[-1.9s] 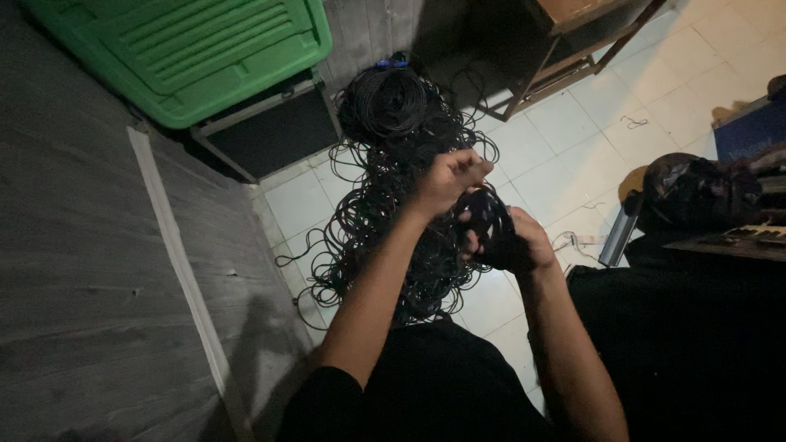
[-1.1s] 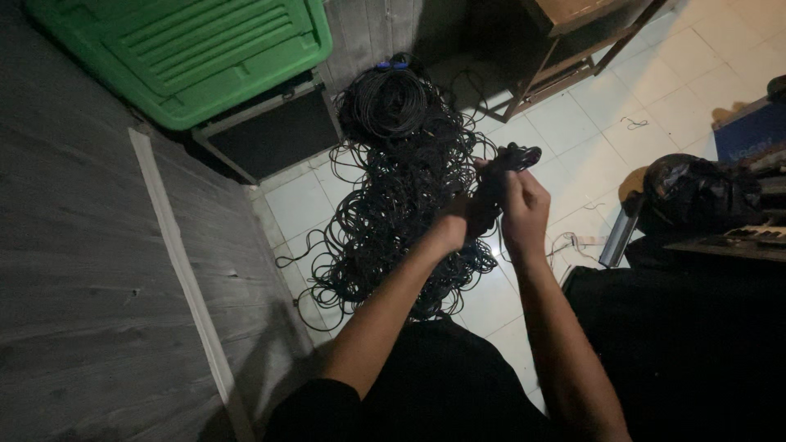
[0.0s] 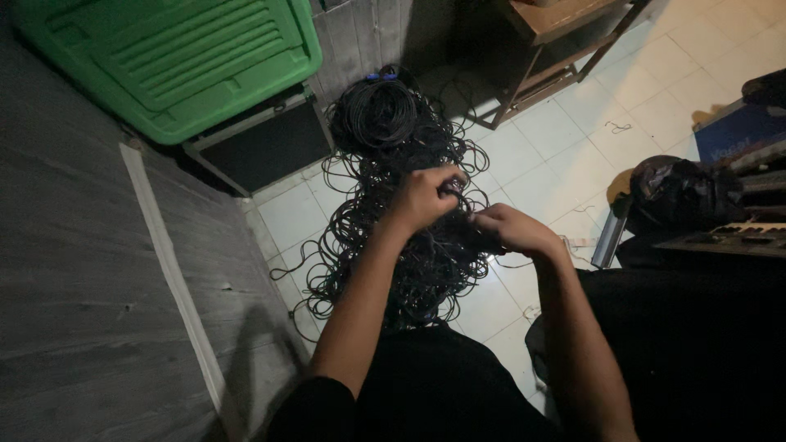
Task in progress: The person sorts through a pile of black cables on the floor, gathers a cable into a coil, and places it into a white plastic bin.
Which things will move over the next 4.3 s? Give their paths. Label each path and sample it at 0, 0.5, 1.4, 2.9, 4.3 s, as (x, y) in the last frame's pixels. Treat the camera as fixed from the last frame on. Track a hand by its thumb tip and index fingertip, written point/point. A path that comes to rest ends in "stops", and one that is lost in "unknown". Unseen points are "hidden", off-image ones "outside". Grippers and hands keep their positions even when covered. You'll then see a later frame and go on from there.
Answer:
coiled black cable: (479, 233) (493, 217) (605, 144) (515, 169) (462, 239)
left hand: (454, 193)/(463, 175) (471, 183)/(473, 178) (458, 222)/(449, 237) (493, 213)/(495, 221) (462, 172)/(442, 187)
right hand: (473, 218)/(478, 237) (507, 203)/(489, 216) (610, 150)/(611, 127) (527, 177)/(514, 176) (477, 253)/(478, 257)

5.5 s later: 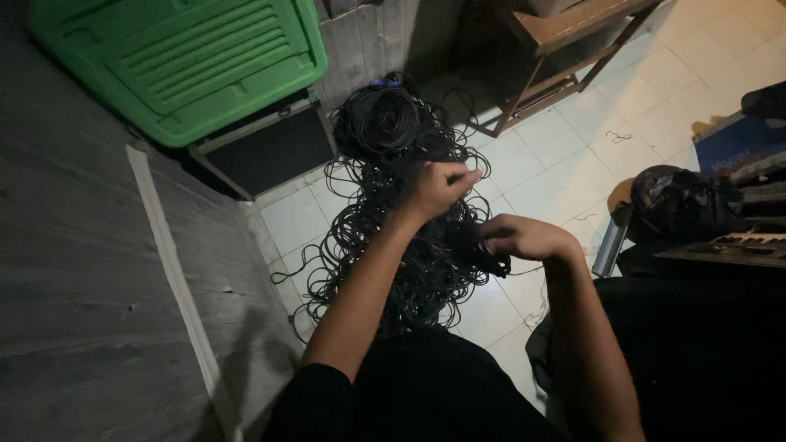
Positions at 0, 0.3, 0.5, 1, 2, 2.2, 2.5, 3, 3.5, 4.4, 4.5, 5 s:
coiled black cable: (476, 247) (486, 234) (506, 216) (540, 144) (485, 270) (492, 272) (527, 250) (592, 168) (550, 187) (529, 287) (549, 292) (663, 303)
left hand: (480, 172)/(470, 182) (474, 170)/(468, 182) (463, 168)/(458, 189) (480, 212)/(477, 215) (428, 155)/(442, 162) (401, 147)/(415, 145) (406, 164)/(415, 165) (455, 215)/(466, 210) (474, 223)/(480, 225) (533, 240)/(550, 240) (552, 249)/(568, 244) (631, 274)/(645, 273)
right hand: (492, 248)/(480, 239) (507, 241)/(493, 243) (529, 221)/(516, 226) (539, 151)/(526, 153) (486, 274)/(491, 276) (506, 275)/(503, 278) (557, 246)/(538, 252) (618, 173)/(593, 148) (542, 192)/(543, 208) (533, 294)/(524, 294) (557, 303)/(545, 297) (692, 325)/(676, 320)

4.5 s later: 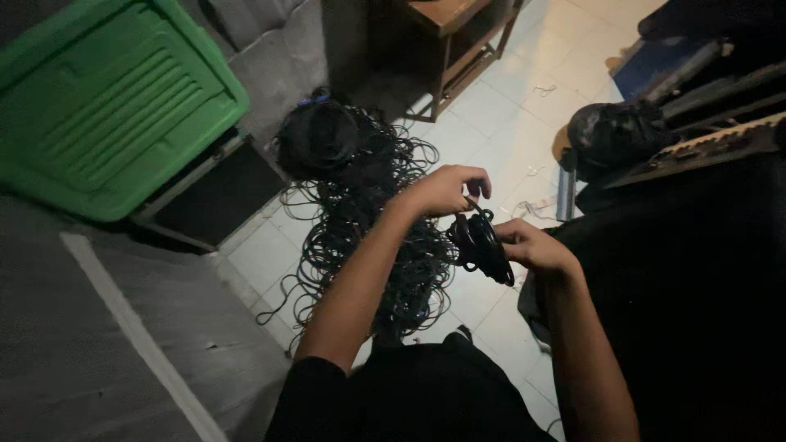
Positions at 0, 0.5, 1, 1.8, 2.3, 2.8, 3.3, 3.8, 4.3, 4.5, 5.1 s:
coiled black cable: (481, 246) (583, 224) (673, 160) (610, 185) (673, 89) (713, 3) outside (666, 19) outside outside outside
left hand: (471, 206)/(483, 197) (554, 207)/(565, 202) (586, 211)/(589, 211) (631, 128)/(642, 124) (608, 102)/(624, 101) (613, 80)/(619, 82) (655, 8)/(664, 5) outside outside outside outside
right hand: (491, 253)/(480, 252) (607, 234)/(594, 234) (667, 166)/(659, 178) (606, 192)/(604, 198) (721, 67)/(679, 66) (705, 0)/(694, 3) (665, 24)/(666, 34) (663, 33)/(651, 43) outside outside outside

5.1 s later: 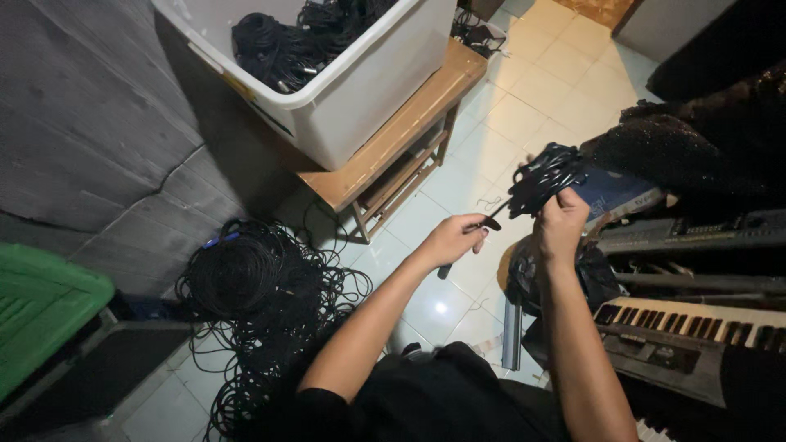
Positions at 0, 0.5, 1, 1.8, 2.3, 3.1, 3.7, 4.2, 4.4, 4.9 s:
coiled black cable: (547, 178) (527, 100) (474, 64) outside outside outside outside outside outside outside
left hand: (486, 232)/(496, 231) (480, 151)/(490, 135) (478, 32)/(477, 19) outside outside outside outside/(266, 4) (284, 27)/(263, 37) (280, 18)/(267, 30) outside
right hand: (544, 184)/(532, 172) (519, 114)/(520, 121) (472, 69)/(469, 80) outside outside outside outside (295, 5)/(289, 5) (294, 7)/(288, 7) outside

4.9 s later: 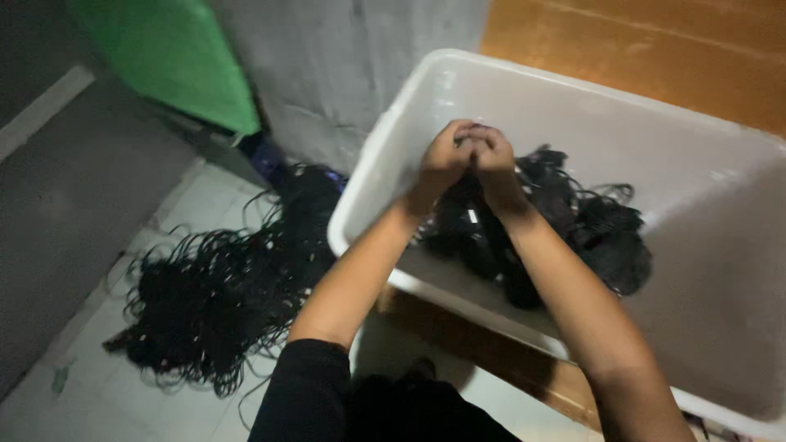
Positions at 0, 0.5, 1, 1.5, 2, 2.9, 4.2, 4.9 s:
left hand: (468, 142)/(469, 124) (233, 199)/(243, 189) (59, 344)/(75, 333) outside outside outside outside outside
right hand: (476, 144)/(467, 139) (267, 195)/(259, 185) (134, 298)/(127, 292) (25, 301)/(24, 298) outside outside outside outside

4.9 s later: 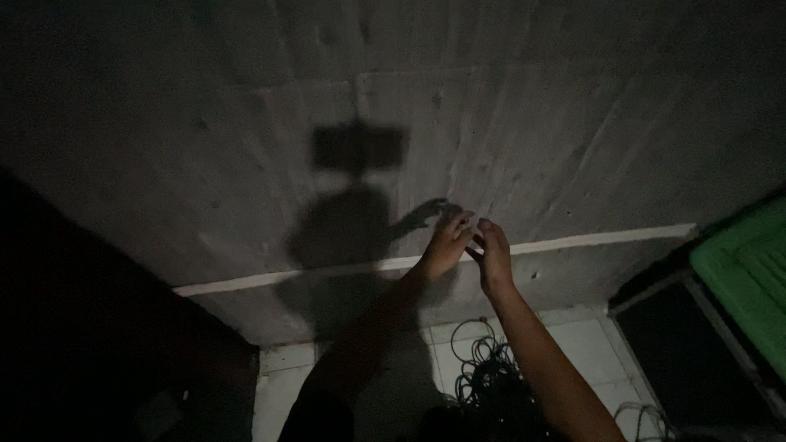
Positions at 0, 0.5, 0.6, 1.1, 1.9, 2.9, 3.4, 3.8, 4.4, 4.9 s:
left hand: (472, 228)/(474, 214) (528, 238)/(530, 222) (541, 241)/(544, 225) (626, 242)/(623, 227) outside outside outside outside outside outside
right hand: (486, 223)/(482, 218) (545, 234)/(539, 228) (557, 238)/(551, 232) (645, 236)/(630, 231) outside outside outside outside outside outside

